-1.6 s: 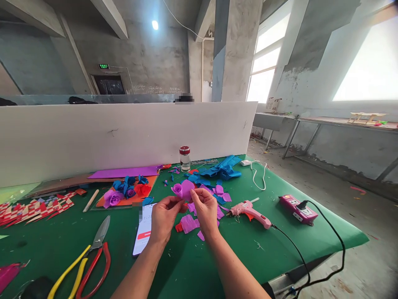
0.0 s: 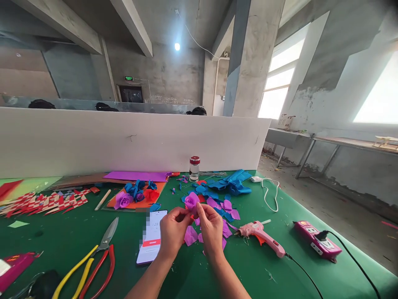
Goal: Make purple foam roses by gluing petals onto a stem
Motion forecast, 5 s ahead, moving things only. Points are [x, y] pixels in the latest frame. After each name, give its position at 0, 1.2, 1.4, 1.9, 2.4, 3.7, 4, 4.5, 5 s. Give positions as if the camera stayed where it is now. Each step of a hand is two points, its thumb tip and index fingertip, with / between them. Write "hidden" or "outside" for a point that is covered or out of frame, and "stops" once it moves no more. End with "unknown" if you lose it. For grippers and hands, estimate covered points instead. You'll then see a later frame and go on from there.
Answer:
purple petal: [194, 199] [198, 201] [198, 200] [202, 200] [199, 200] stops
right hand: [199, 204]/[194, 211] [202, 205]/[197, 211] [201, 205]/[197, 212] [209, 202]/[203, 207] [202, 204]/[197, 210] [198, 208]/[193, 211] [198, 208]/[193, 211] [196, 210]/[194, 211] [199, 207]/[197, 209]

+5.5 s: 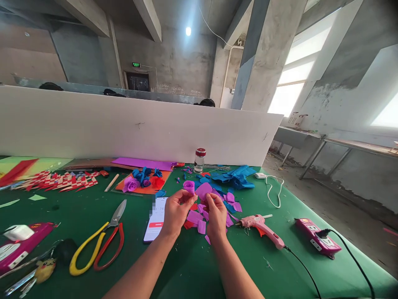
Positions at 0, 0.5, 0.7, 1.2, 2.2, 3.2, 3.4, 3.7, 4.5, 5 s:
purple rose on a stem: [189, 187] [190, 187] [194, 185] [192, 184] [217, 192] [216, 198] stops
purple petal: [203, 191] [199, 191] [201, 192] [198, 191] [209, 232] [199, 239] stops
pink hot glue gun: [259, 224] [259, 224] [259, 224] [259, 224] [259, 224] [265, 221] [256, 226] [239, 237] [230, 236] [225, 238]
left hand: [197, 195]/[196, 198] [199, 197]/[196, 199] [201, 198]/[199, 197] [200, 198]/[203, 198] [213, 222]/[210, 224] [204, 232]/[202, 232] [202, 231]/[201, 231] [202, 232]/[202, 231] [199, 232]/[200, 233] [199, 233]/[200, 232]
right hand: [208, 194]/[206, 196] [201, 196]/[201, 198] [201, 196]/[201, 198] [199, 196]/[199, 198] [213, 225]/[212, 226] [269, 230]/[269, 232] [260, 238]/[258, 236] [243, 243]/[241, 243] [229, 249]/[224, 239] [227, 252]/[221, 238]

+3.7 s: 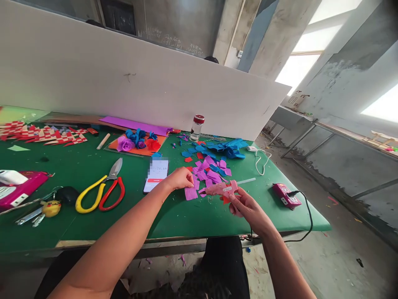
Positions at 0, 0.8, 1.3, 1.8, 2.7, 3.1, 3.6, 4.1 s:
pink hot glue gun: [226, 191] [218, 190] [214, 192] [212, 191] [212, 191] [212, 191] stops
right hand: [230, 194]/[227, 195] [218, 198]/[214, 192] [215, 200]/[211, 191] [215, 200]/[210, 190] [213, 199]/[210, 193] [214, 198]/[211, 193] [216, 198]/[212, 189] [218, 198]/[214, 189]

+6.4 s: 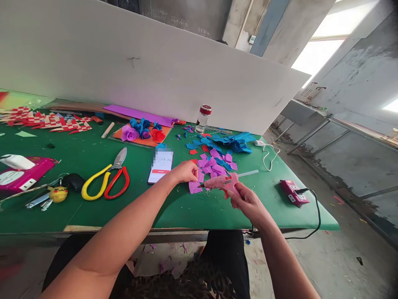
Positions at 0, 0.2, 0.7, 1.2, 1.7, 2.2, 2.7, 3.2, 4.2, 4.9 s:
purple rose on a stem: [215, 154] [213, 154] [208, 149] [205, 141] [203, 137] [194, 130] [188, 122] [198, 125] [203, 126] [195, 130]
purple petal: [195, 187] [194, 185] [199, 183] [199, 178] [199, 172] [191, 164] [195, 152] [205, 138] [209, 138] [209, 137]
pink hot glue gun: [226, 184] [228, 183] [231, 179] [249, 176] stops
left hand: [195, 181]/[196, 181] [198, 180]/[196, 179] [205, 176]/[199, 175] [202, 170]/[197, 168] [204, 166]/[197, 166] [196, 157]/[190, 158] [191, 142]/[190, 146] [197, 141]/[193, 148] [193, 139]/[197, 140] [194, 142]/[193, 142]
right hand: [227, 190]/[226, 194] [231, 187]/[228, 189] [234, 183]/[231, 182] [252, 182]/[247, 182] [253, 172]/[257, 175] [200, 165]/[196, 161] [203, 153]/[201, 159] [209, 143]/[204, 146] [214, 143]/[209, 145] [214, 142]/[209, 146]

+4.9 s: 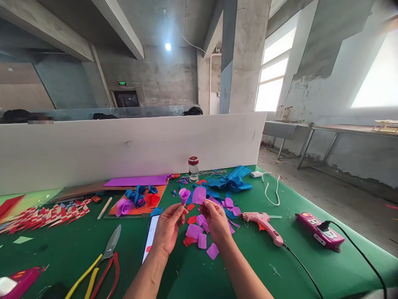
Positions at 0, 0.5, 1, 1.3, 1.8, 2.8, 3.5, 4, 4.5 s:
purple rose on a stem: [184, 194] [189, 198] [193, 203] [186, 198] [184, 201] [192, 208] [183, 199] [187, 200] [187, 200]
purple petal: [199, 195] [200, 194] [200, 193] [198, 194] [197, 194] hidden [192, 198] stops

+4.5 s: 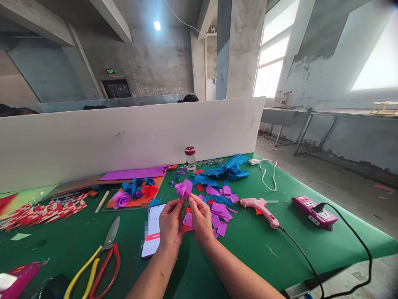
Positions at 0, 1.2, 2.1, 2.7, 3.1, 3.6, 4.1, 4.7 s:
right hand: [190, 197]/[183, 196] [184, 201]/[190, 191] [187, 201]/[190, 194] [188, 200]/[191, 193] [188, 200]/[192, 193] [188, 200]/[194, 191] [188, 200]/[194, 190] [187, 201]/[192, 194]

